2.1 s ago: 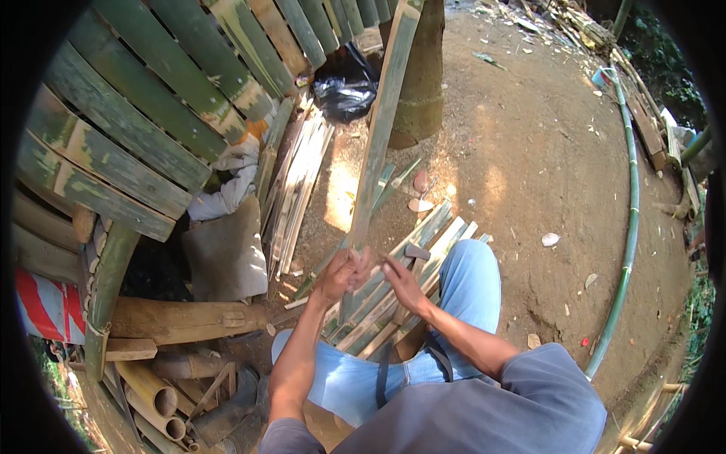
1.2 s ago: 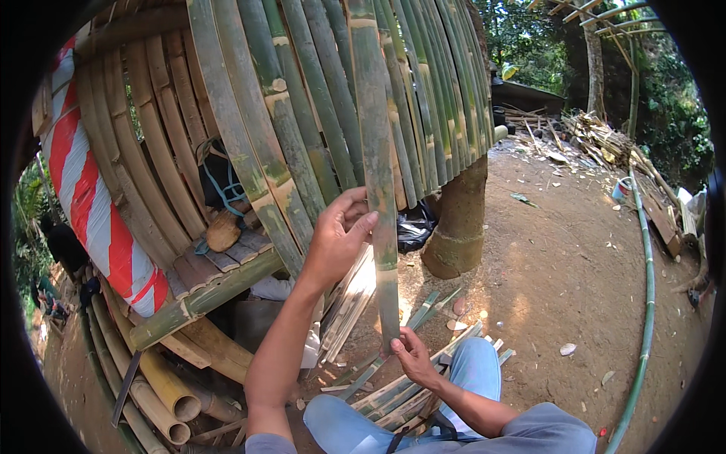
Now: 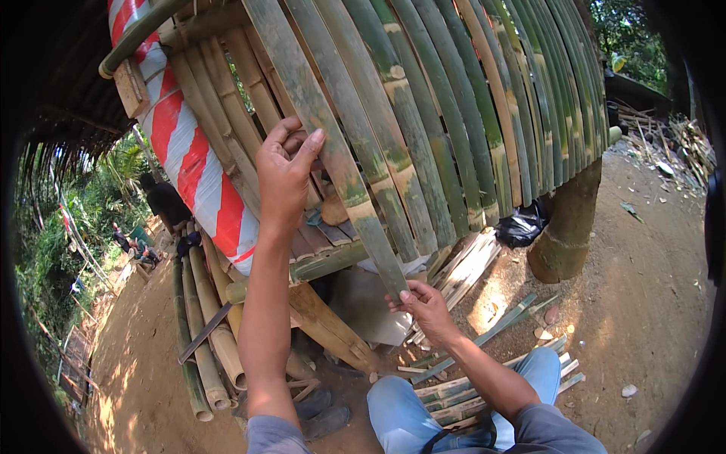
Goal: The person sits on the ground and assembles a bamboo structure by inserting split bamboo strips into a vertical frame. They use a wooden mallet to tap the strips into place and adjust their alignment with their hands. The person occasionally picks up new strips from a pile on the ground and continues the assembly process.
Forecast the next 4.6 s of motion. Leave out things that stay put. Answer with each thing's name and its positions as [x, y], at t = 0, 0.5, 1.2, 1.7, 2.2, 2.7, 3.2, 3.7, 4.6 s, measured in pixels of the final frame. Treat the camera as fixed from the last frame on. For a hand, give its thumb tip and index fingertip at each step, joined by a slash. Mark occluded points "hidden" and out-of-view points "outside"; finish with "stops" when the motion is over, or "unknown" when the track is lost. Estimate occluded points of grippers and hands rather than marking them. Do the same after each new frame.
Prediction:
green split bamboo strip: [327, 142] [307, 122] [318, 148] [328, 158] [323, 145] [326, 147] [316, 128] [314, 115] [326, 142]
left hand: [317, 130]/[311, 122] [283, 68]/[279, 65] [278, 64]/[274, 64] [278, 59]/[270, 57] [280, 62]/[267, 58] [277, 60]/[269, 58] [294, 61]/[285, 59] [291, 65]/[287, 62] [286, 60]/[279, 57]
right hand: [401, 293]/[391, 286] [384, 266]/[375, 264] [382, 260]/[375, 260] [386, 259]/[378, 259] stops

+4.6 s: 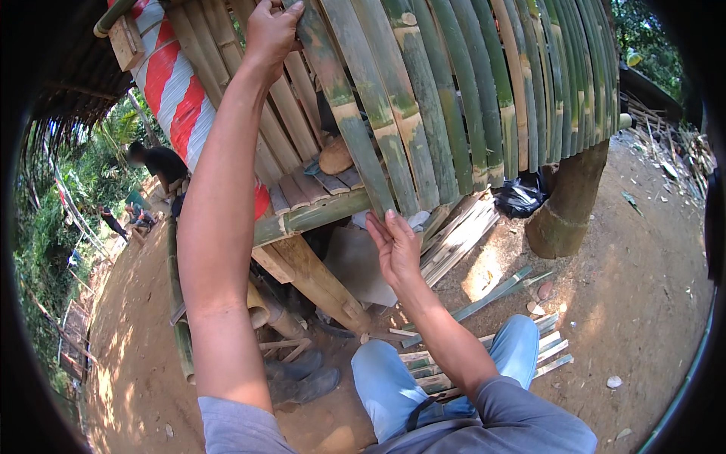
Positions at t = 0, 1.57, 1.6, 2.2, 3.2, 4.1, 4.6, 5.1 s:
green split bamboo strip: [334, 85] [332, 75] [333, 76] [337, 84] [330, 67] [310, 104] [452, 145] [430, 126]
left hand: [297, 4]/[288, 2] [348, 37]/outside [348, 37]/outside [343, 37]/outside [351, 41]/outside [255, 18]/outside [281, 319]/[259, 278] [447, 245]/[441, 226]
right hand: [391, 213]/[382, 211] [392, 213]/[382, 213] [392, 213]/[382, 213] [393, 213]/[381, 215] [392, 211]/[379, 212] [431, 247]/[418, 240] [627, 3]/outside outside

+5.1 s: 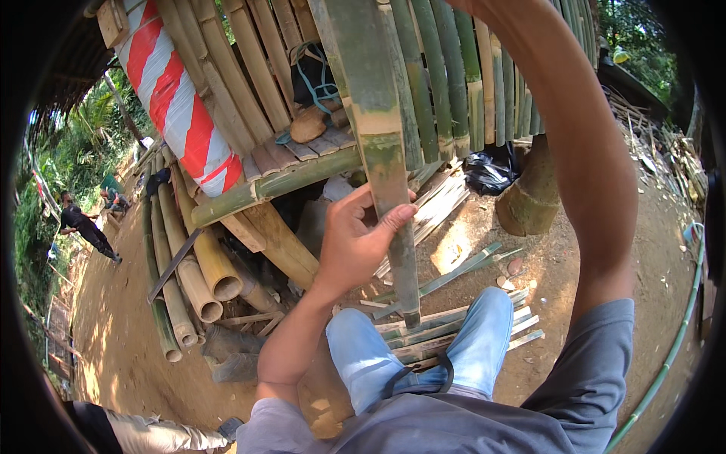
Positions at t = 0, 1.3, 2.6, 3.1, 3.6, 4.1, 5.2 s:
green split bamboo strip: [372, 91] [285, 65] [284, 37] [285, 41] [294, 58] [302, 82] [288, 60]
left hand: [396, 205]/[390, 189] [263, 2]/[267, 3] outside outside outside outside outside
right hand: outside [352, 204]/[342, 205] [355, 186]/[347, 189] [353, 185]/[345, 187] [354, 184]/[343, 182] [353, 183]/[342, 186] [351, 186]/[338, 189]

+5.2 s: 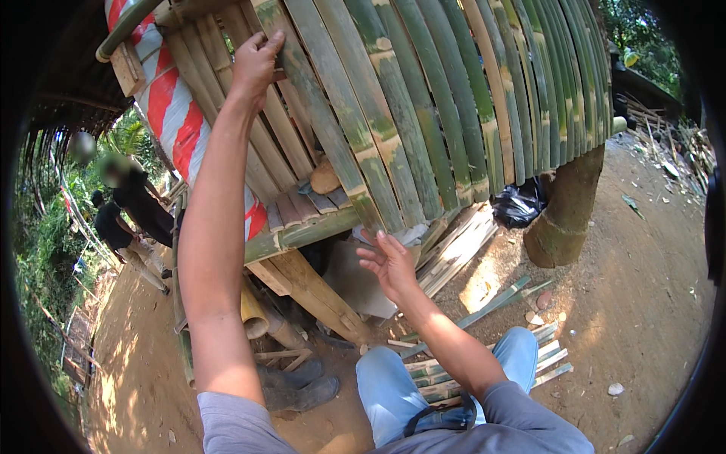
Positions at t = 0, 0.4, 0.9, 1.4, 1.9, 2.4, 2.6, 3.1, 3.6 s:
green split bamboo strip: [315, 108] [306, 86] [310, 94] [316, 104] [307, 90] [316, 100] [318, 111] [327, 122] [314, 102]
left hand: [283, 30]/[284, 35] [287, 33]/[254, 8] [289, 36]/outside [319, 50]/outside [326, 56]/outside [322, 53]/outside [314, 55]/outside unknown

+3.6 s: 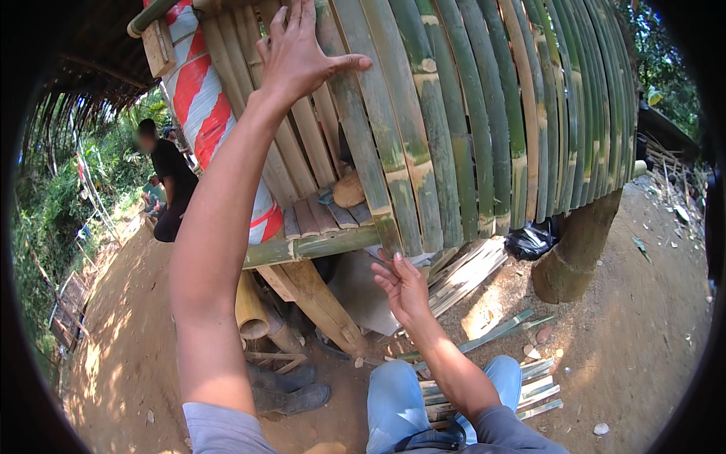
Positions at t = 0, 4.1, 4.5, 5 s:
green split bamboo strip: [352, 113] [465, 360] stops
green split bamboo strip: hidden [581, 205] [439, 131] [415, 93]
right hand: [399, 255]/[387, 252] [526, 293]/[516, 283] [455, 289]/[450, 285] [439, 242]/[430, 231]

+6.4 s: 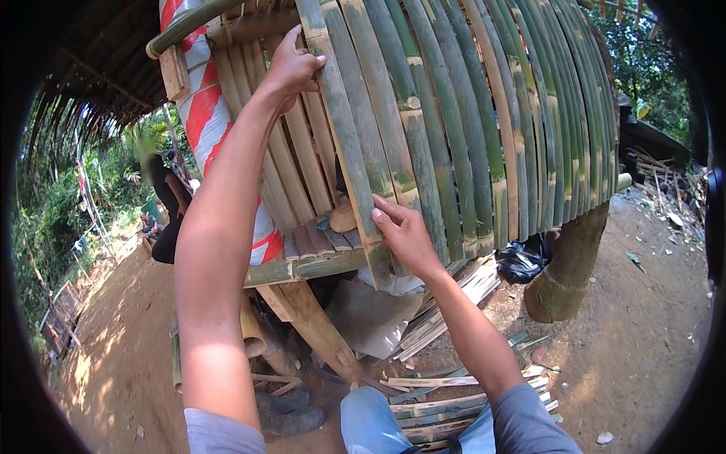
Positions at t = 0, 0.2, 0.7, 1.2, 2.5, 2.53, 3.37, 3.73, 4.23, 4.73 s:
green split bamboo strip: [343, 125] [340, 128] [348, 149] [354, 161] [351, 154] [351, 154] [340, 125] [286, 145] [260, 120] [387, 233]
left hand: [327, 55]/[306, 28] [320, 58]/[304, 32] [315, 52]/[307, 24] [322, 54]/[313, 27] [325, 62]/[316, 31] [325, 62]/[316, 30] [324, 67]/[311, 43] [225, 74]/[225, 57] [237, 124]/[223, 103] [364, 309]/[345, 269]
right hand: [375, 210]/[372, 195] [374, 214]/[373, 200] [387, 212]/[392, 208] [388, 208]/[395, 205] [388, 211]/[395, 208] [389, 210]/[396, 208] [389, 212]/[396, 211] [396, 207]/[397, 207] [389, 209]/[387, 150] [527, 93]/[454, 120]

